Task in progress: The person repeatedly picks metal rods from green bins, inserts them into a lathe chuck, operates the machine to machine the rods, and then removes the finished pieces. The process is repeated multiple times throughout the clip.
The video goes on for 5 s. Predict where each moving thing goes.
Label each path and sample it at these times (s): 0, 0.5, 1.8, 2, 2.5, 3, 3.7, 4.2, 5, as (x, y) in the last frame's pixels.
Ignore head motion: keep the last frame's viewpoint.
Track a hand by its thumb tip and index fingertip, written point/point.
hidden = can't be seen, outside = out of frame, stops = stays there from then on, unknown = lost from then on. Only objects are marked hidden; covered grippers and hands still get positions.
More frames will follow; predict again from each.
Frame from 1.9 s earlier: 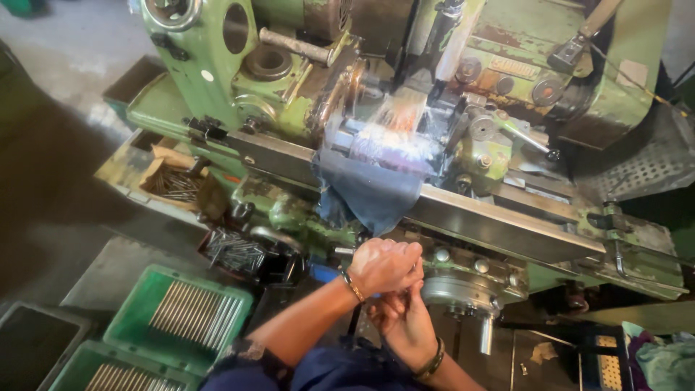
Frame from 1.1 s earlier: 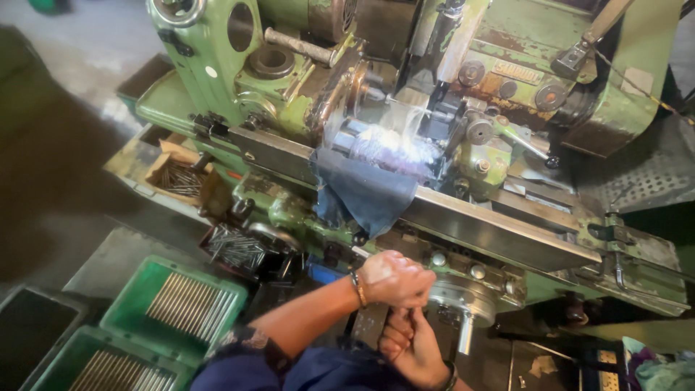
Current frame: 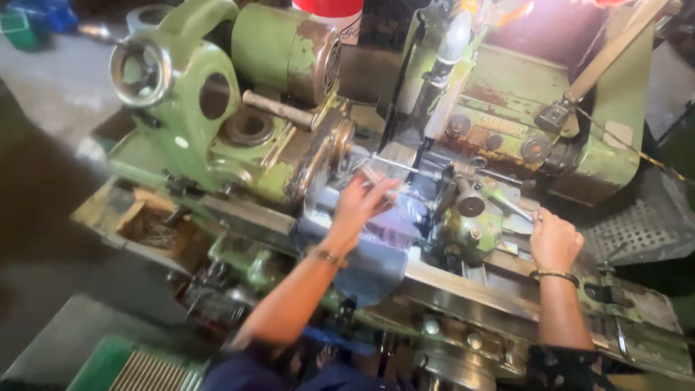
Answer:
steel rod: (380, 182) hidden hidden hidden (399, 196) (405, 179) (400, 177) (416, 158) (416, 158)
steel rod: (400, 165) (408, 168) (408, 173) (401, 167) (400, 179) (396, 200) (400, 204) (430, 225) (387, 333)
ring-shaped metal drive dog: (359, 165) hidden hidden hidden hidden (376, 170) (374, 169) (418, 152) hidden
ring-shaped metal drive dog: (374, 156) (386, 161) (382, 165) (378, 164) (380, 173) hidden hidden hidden (388, 331)
small metal wrench: hidden hidden hidden hidden hidden hidden (567, 240) (501, 281) (411, 338)
tailstock lever with black knob: (515, 206) (509, 206) (503, 205) (499, 206) (496, 209) (494, 208) (514, 205) stops
left hand: (388, 186)/(386, 180) (402, 159)/(406, 167) (395, 163)/(397, 171) (391, 162)/(393, 167) (390, 168)/(389, 173) (388, 170)/(389, 172) (383, 169)/(384, 174) (448, 212)/(448, 195) (407, 340)/(400, 329)
right hand: (534, 216)/(538, 217) (526, 222)/(528, 221) (522, 224)/(525, 223) (516, 225)/(521, 231) (515, 227)/(521, 234) (512, 227)/(517, 238) (559, 238)/(555, 229) (538, 363)/(539, 355) (430, 346)/(419, 343)

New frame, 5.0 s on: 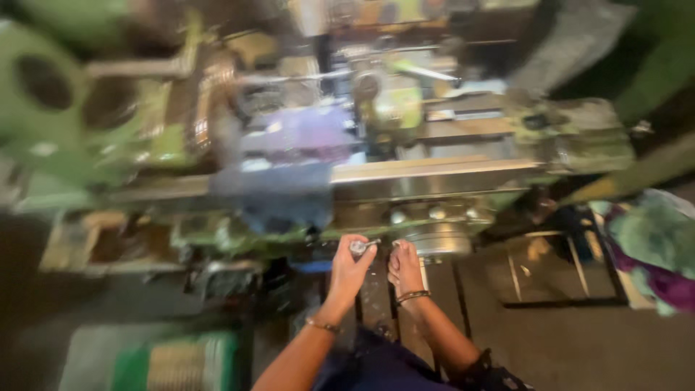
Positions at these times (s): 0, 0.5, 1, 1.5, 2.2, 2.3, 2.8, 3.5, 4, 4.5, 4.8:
steel rod: (357, 249) (254, 291) (191, 320) (195, 325) (200, 343) (187, 346) hidden hidden hidden hidden hidden
steel rod: hidden hidden hidden hidden hidden hidden hidden hidden (273, 306) (317, 300) (332, 294)
ring-shaped metal drive dog: (357, 248) (254, 289) (191, 319) (204, 310) (270, 302) (271, 304) (262, 295) (283, 307) (278, 303) (320, 295) (338, 286)
small metal wrench: (389, 243) (282, 270) (224, 308) (252, 320) (287, 336) (288, 339) (282, 331) (304, 344) (305, 309) (346, 302) (367, 290)
left hand: (374, 248)/(366, 241) (269, 282)/(259, 284) (204, 303)/(204, 310) (196, 329)/(205, 324) (207, 344)/(205, 328) (201, 345)/(190, 330) outside outside (258, 291)/(278, 301) (297, 279)/(331, 286) (322, 280)/(344, 284)
right hand: (407, 243)/(398, 245) (290, 265)/(280, 278) (222, 309)/(225, 312) (231, 305)/(231, 304) (283, 309)/(284, 308) (284, 310)/(285, 308) (275, 299)/(277, 298) (298, 311)/(298, 309) (298, 314)/(298, 305) (341, 306)/(340, 296) (367, 292)/(359, 288)

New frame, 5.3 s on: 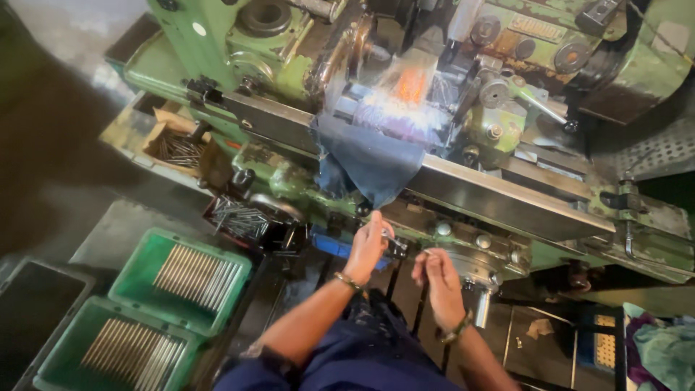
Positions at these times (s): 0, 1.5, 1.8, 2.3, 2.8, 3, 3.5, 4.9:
steel rod: hidden hidden hidden hidden (435, 62) (435, 62) (435, 62) (429, 93)
steel rod: (382, 236) (417, 286) (394, 286) (402, 288) (347, 256) (326, 259) (405, 99) hidden
ring-shaped metal drive dog: hidden hidden hidden hidden hidden (413, 51) (413, 51) (403, 81)
ring-shaped metal drive dog: (386, 235) (420, 241) (411, 243) (411, 245) (325, 241) (297, 251) (381, 77) hidden
small metal wrench: (421, 255) (458, 243) (440, 255) (443, 251) (479, 247) hidden hidden hidden
tailstock lever with black knob: (545, 110) (545, 110) (545, 110) (545, 110) (545, 110) (545, 110) (544, 111) (527, 122)
left hand: (381, 215)/(392, 235) (439, 236)/(431, 242) (418, 238)/(413, 248) (428, 241)/(424, 247) (327, 235)/(335, 235) (306, 246)/(309, 241) (399, 91)/(396, 88) (419, 78)/(420, 85)
right hand: (429, 259)/(417, 262) (443, 244)/(455, 236) (437, 260)/(445, 252) (434, 253)/(444, 251) (472, 249)/(472, 243) (512, 221)/(508, 213) (579, 120)/(577, 119) (540, 128)/(544, 127)

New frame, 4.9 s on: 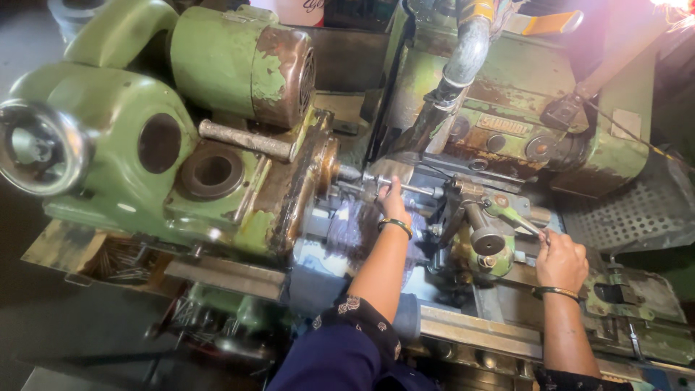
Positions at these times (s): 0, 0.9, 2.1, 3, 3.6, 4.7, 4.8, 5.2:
steel rod: (407, 187) (407, 184) (391, 214) (463, 281) (561, 374) outside outside outside
steel rod: hidden hidden (395, 187) (406, 175) (406, 175) (406, 175) (406, 175) hidden
ring-shaped metal drive dog: (377, 180) (375, 176) hidden hidden outside outside outside outside
small metal wrench: hidden hidden hidden (642, 297) hidden outside outside outside
tailstock lever with black knob: (521, 220) (520, 221) (515, 226) (552, 224) stops
left hand: (395, 177)/(397, 183) (391, 174)/(393, 177) (379, 179)/(379, 180) (379, 179)/(375, 181) outside outside outside outside
right hand: (541, 238)/(545, 235) (538, 240)/(543, 235) (533, 246)/(538, 244) (642, 290)/(639, 277) (534, 386)/(539, 373) outside outside outside

